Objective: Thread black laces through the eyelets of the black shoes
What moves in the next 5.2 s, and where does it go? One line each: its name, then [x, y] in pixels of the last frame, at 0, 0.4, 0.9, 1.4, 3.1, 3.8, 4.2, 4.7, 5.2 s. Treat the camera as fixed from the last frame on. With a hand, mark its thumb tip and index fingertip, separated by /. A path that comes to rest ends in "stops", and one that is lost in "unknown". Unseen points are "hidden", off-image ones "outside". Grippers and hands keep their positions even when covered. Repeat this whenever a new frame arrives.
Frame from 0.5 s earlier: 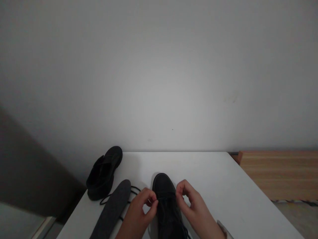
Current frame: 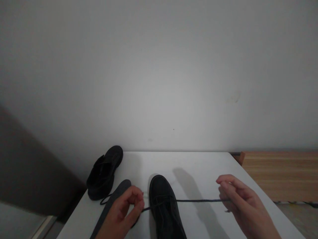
black shoe: [165, 209] [165, 209] [165, 209] [165, 209] [168, 215] [158, 217] [158, 217] [165, 210] [169, 208]
black shoelace: [174, 200] [164, 203] [163, 198] [165, 185] [241, 130] [152, 199] [115, 212] [110, 212] [110, 212]

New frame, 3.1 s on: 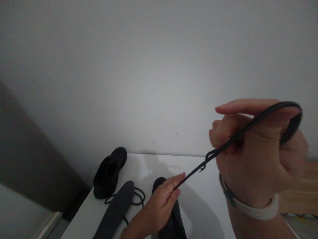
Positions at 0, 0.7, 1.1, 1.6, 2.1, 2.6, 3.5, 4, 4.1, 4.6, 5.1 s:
black shoe: [172, 214] [164, 213] [164, 213] [169, 210] [173, 209] [171, 212] [170, 211] stops
black shoelace: [238, 135] [158, 196] [118, 211] [115, 211] stops
left hand: [179, 188]/[186, 176] [131, 179]/[139, 168] [117, 195]/[120, 193] [163, 225]/[165, 200] [170, 224]/[174, 209] [161, 183]/[165, 190] outside outside outside outside outside
right hand: [274, 104]/[217, 114] [179, 141]/[170, 162] [167, 211]/[162, 205] [184, 227]/[175, 212] [184, 221]/[181, 209] [185, 221]/[179, 210] [186, 220]/[180, 215] [187, 221]/[182, 216] stops

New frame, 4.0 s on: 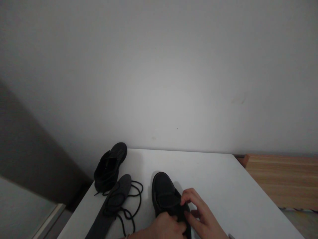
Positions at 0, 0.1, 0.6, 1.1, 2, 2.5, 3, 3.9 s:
black shoe: [169, 202] [169, 203] [169, 202] [168, 202] [164, 201] [163, 201] [161, 201] [122, 169]
dark gray insole: hidden hidden hidden hidden hidden hidden [118, 204] [105, 210]
right hand: [186, 214]/[182, 208] [186, 213]/[182, 209] [188, 215]/[182, 208] [188, 214]/[182, 209] [180, 199]/[177, 196] [179, 197]/[177, 195] [175, 190]/[170, 177] [139, 150]/[140, 148]

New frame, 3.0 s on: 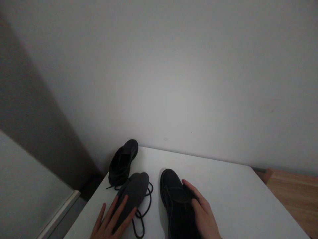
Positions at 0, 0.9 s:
black shoe: [179, 205] [141, 166]
dark gray insole: [130, 199] [118, 203]
left hand: [132, 237]/[137, 208] [120, 208]/[124, 205]
right hand: [189, 196]/[183, 181] [152, 149]/[152, 147]

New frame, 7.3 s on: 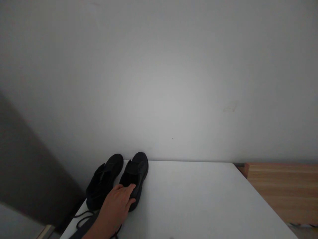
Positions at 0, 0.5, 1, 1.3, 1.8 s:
black shoe: [134, 179] [153, 197] [178, 219] [179, 222] [177, 219]

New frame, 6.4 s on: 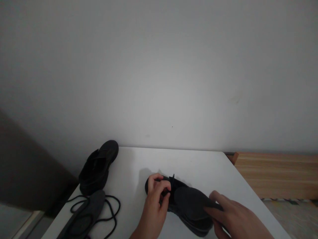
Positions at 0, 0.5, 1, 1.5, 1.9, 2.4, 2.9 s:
black shoe: [177, 203] [173, 199] stops
dark gray insole: [200, 206] [185, 200] hidden hidden hidden hidden hidden
left hand: [166, 194]/[171, 193] [162, 202]/[163, 182] [162, 209]/[161, 183] [162, 207]/[162, 183] stops
right hand: [220, 219]/[207, 220] [200, 211]/[189, 214] [181, 200]/[175, 204] [180, 210]/[175, 199] [183, 200]/[176, 206] [177, 198]/[173, 203] [186, 214]/[170, 197]

